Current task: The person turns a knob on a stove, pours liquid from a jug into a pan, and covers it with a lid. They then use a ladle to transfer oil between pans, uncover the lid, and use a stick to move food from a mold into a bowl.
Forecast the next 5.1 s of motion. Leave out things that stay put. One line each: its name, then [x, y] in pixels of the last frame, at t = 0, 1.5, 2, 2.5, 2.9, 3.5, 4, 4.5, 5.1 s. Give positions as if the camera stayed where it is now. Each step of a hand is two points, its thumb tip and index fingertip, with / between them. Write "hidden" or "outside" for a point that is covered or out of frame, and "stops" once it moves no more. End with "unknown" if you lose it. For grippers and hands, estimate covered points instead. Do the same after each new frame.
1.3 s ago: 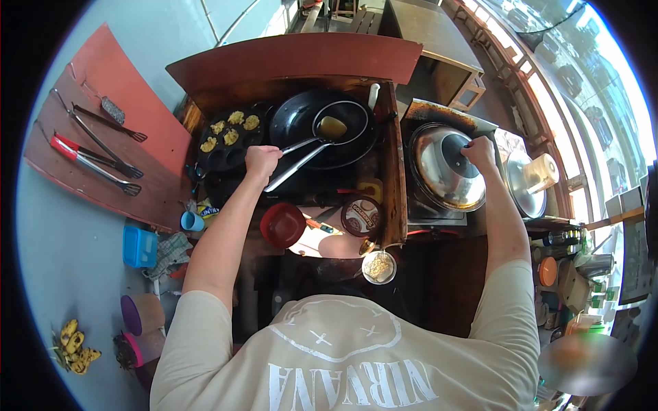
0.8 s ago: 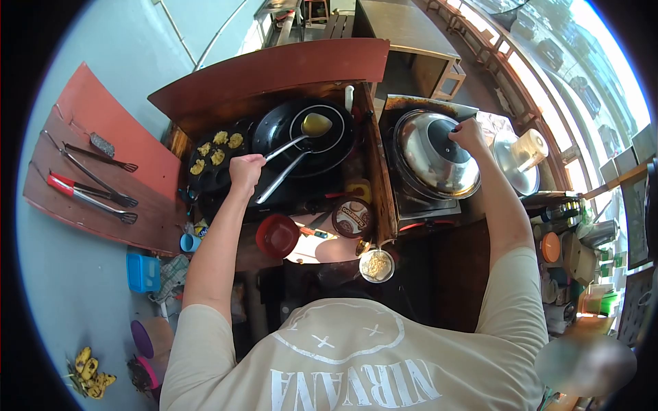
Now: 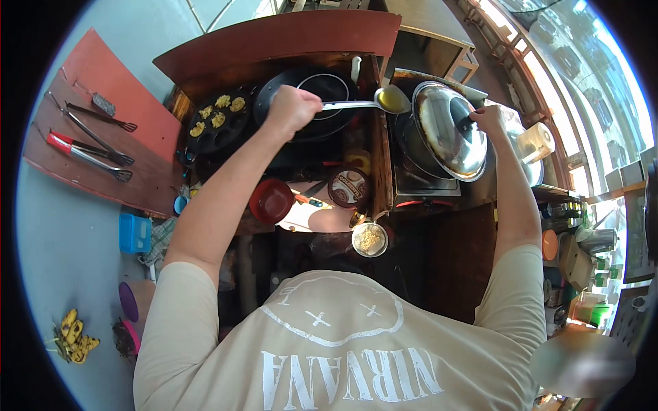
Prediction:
metal ladle with pink handle: [380, 102] [312, 106] stops
domed steel lid with black knob: [452, 129] [435, 137] stops
small long-handled metal spoon: hidden hidden hidden hidden hidden [171, 164] [198, 121] [198, 120] [196, 113]
left hand: [319, 107]/[320, 106] [268, 129]/[261, 123] [239, 141]/[229, 138] [223, 229]/[221, 231] [175, 191]/[168, 187] [160, 173]/[159, 171] [198, 125]/[196, 120] [187, 119]/[190, 120] [186, 121]/[188, 118]
right hand: [472, 115]/[474, 116] [488, 140]/[488, 145] [426, 211]/[432, 214] [426, 207]/[431, 216] [423, 226]/[421, 234] [379, 285]/[383, 291] [376, 302]/[377, 308] [381, 310]/[382, 314] [380, 303]/[382, 308]

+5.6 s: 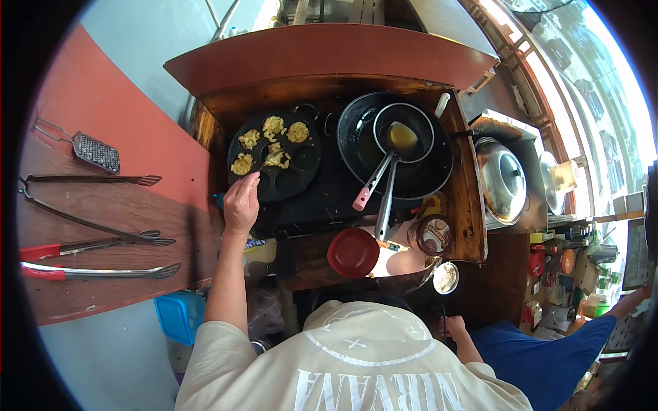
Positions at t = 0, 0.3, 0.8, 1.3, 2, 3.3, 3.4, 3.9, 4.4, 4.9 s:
small long-handled metal spoon: [263, 167] [255, 157] [237, 142] [232, 148] [243, 149] [246, 135] [257, 130] [264, 125] [253, 131] [250, 123]
left hand: [256, 181]/[257, 173] [239, 169]/[240, 161] [228, 149]/[228, 144] [215, 150]/[221, 150] [233, 165]/[235, 156] [234, 155]/[235, 148] [242, 139]/[243, 134] [255, 130]/[256, 125] [238, 127]/[242, 129] [235, 130]/[239, 126]
right hand: [440, 320]/[441, 322] [439, 317]/[440, 319] [438, 321]/[439, 323] [435, 319]/[437, 321] [428, 297]/[428, 301] [368, 266]/[373, 275] [367, 264]/[369, 274] [365, 266]/[368, 276] [368, 267]/[370, 275] [375, 263]/[374, 268]

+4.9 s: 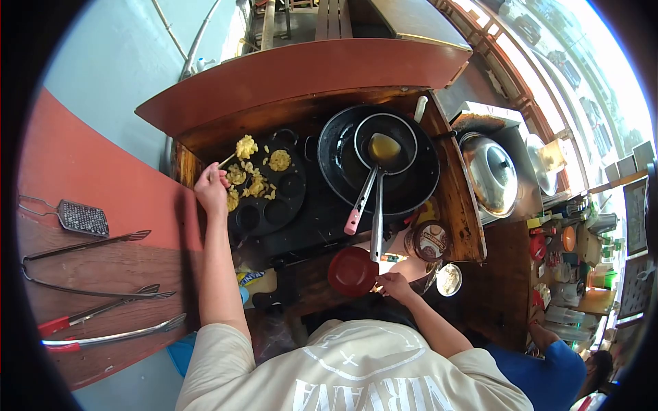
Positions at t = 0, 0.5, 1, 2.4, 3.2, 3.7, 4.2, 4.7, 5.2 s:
small long-handled metal spoon: [229, 159] [248, 168] [268, 159] [259, 162] [274, 173] [238, 185] [222, 188] [218, 179] [220, 191]
red plastic bowl: [353, 271] [353, 271] [353, 271] [353, 271] [353, 271] [352, 271] [354, 273] [337, 271] [299, 240]
yellow macaroni egg patty: [246, 147] [255, 156] stops
left hand: [216, 168]/[219, 164] [242, 180]/[244, 172] [259, 168]/[261, 163] [241, 154]/[246, 158] [261, 189]/[264, 181] [226, 206]/[226, 199] [215, 201]/[213, 194] [209, 192]/[209, 187] [206, 194]/[211, 194]
right hand: [375, 279]/[375, 283] [380, 279]/[379, 283] [382, 280]/[382, 285] [385, 267]/[378, 266] [390, 272]/[384, 273] [368, 280]/[368, 281] [371, 282]/[371, 277] [357, 277]/[352, 267] [320, 251]/[316, 241]

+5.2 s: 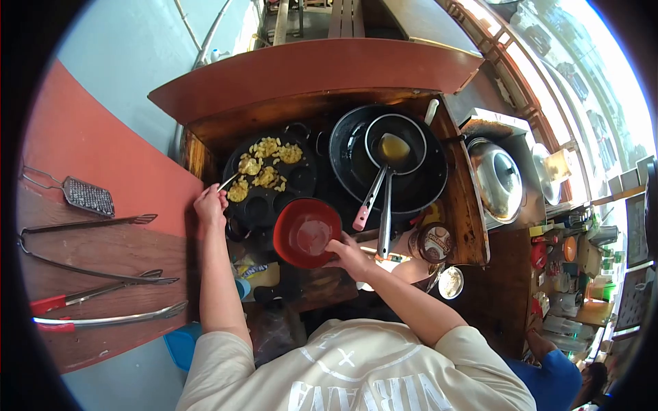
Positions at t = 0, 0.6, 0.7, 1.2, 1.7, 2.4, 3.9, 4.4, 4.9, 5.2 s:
small long-handled metal spoon: [228, 181] [244, 202] [252, 200] [246, 185] [253, 185] [247, 193] [238, 173] [246, 167] [262, 183] [276, 186]
red plastic bowl: [307, 233] [290, 207] [287, 206] [299, 216] [310, 229] [311, 226] [306, 229] [315, 243] [326, 249] [334, 252]
yellow macaroni egg patty: [250, 164] [265, 184] [283, 207] [293, 217] [303, 230] [304, 225] [300, 231] [309, 243] [319, 250] [326, 252]
yellow macaroni egg patty: [267, 178] [267, 178] [267, 178] [267, 178] [267, 179] [269, 178] [307, 231] [314, 245] [324, 251] [329, 254]
left hand: [215, 183]/[219, 183] [221, 212]/[228, 209] [226, 215]/[230, 210] [240, 195]/[240, 190] [248, 198]/[249, 192] [233, 193]/[238, 194] [224, 186]/[225, 181] [237, 179]/[238, 171] [253, 198]/[256, 190] [263, 206]/[264, 198]
right hand: [327, 245]/[323, 235] [303, 216]/[306, 220] [301, 213]/[304, 217] [315, 225]/[314, 227] [327, 238]/[325, 240] [327, 234]/[325, 237] [324, 241]/[320, 238] [335, 255]/[329, 250] [346, 261]/[340, 254] [351, 265]/[347, 256]

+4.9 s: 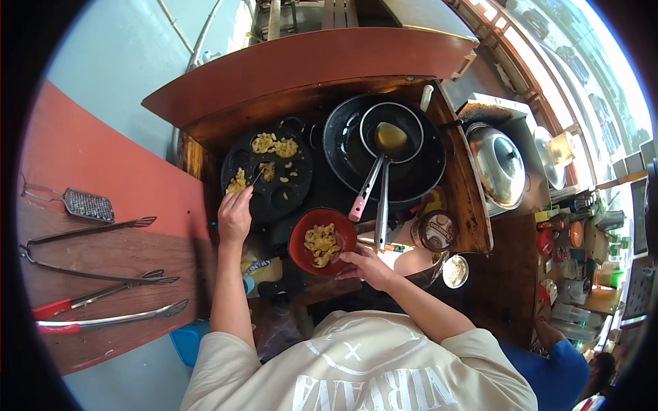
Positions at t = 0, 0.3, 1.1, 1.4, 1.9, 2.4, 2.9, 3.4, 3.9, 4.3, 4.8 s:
small long-handled metal spoon: [256, 179] [270, 182] [257, 178] [252, 176] [253, 192] [249, 199] [221, 191] [225, 188] [224, 206] [222, 206] [239, 182]
red plastic bowl: [323, 241] [330, 244] [330, 248] [329, 245] [322, 230] [301, 208] [296, 215] [301, 218] [303, 221] [297, 214] [299, 218]
yellow macaroni egg patty: [236, 183] [236, 183] [236, 183] [236, 183] [236, 183] [236, 183] [236, 183] [236, 186] [237, 183] [235, 181] [252, 172]
yellow macaroni egg patty: [318, 242] [325, 245] [326, 249] [325, 247] [318, 233] [298, 212] [290, 220] stops
yellow macaroni egg patty: [324, 244] [331, 246] [332, 250] [331, 249] [324, 234] [304, 212] [297, 219] stops
left hand: [249, 194]/[251, 186] [258, 201]/[259, 194] [249, 198]/[249, 191] [240, 196]/[240, 189] [240, 199]/[245, 197] [231, 213]/[237, 209] [216, 217]/[214, 208] [222, 201]/[220, 197] [208, 212]/[215, 210] [205, 215]/[212, 213] [236, 197]/[235, 189]
right hand: [343, 253]/[339, 246] [349, 257]/[345, 248] [349, 261]/[345, 253] [348, 259]/[344, 251] [339, 243]/[336, 240] [316, 219]/[315, 219] [313, 225]/[312, 224] [319, 228]/[317, 227] [321, 232]/[318, 230] [314, 225]/[313, 224] [317, 228]/[316, 227]

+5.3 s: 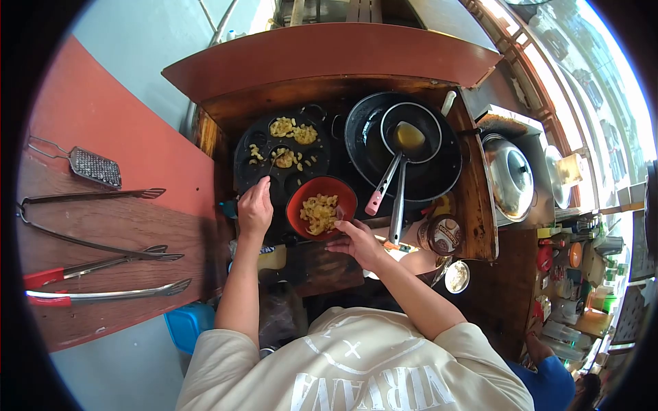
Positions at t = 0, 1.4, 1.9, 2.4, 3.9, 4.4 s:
small long-handled metal spoon: [272, 165] [274, 130] [260, 131] [263, 135] [285, 129] [288, 126]
red plastic bowl: [322, 209] [332, 230] [332, 233] [332, 235] [330, 241] [339, 238]
yellow macaroni egg patty: [316, 213] [326, 232] [327, 236] [327, 238] [323, 243] [332, 241]
yellow macaroni egg patty: [322, 213] [332, 234] [333, 238] [333, 240] [330, 244] [339, 242]
left hand: [266, 185]/[266, 177] [265, 135]/[267, 128] [245, 126]/[249, 129] [246, 133]/[252, 135] [265, 139]/[267, 133] [271, 138]/[272, 133]
right hand: [340, 222]/[336, 220] [351, 245]/[346, 238] [352, 248]/[345, 243] [351, 250]/[345, 245] [351, 254]/[345, 247] [358, 254]/[352, 246]

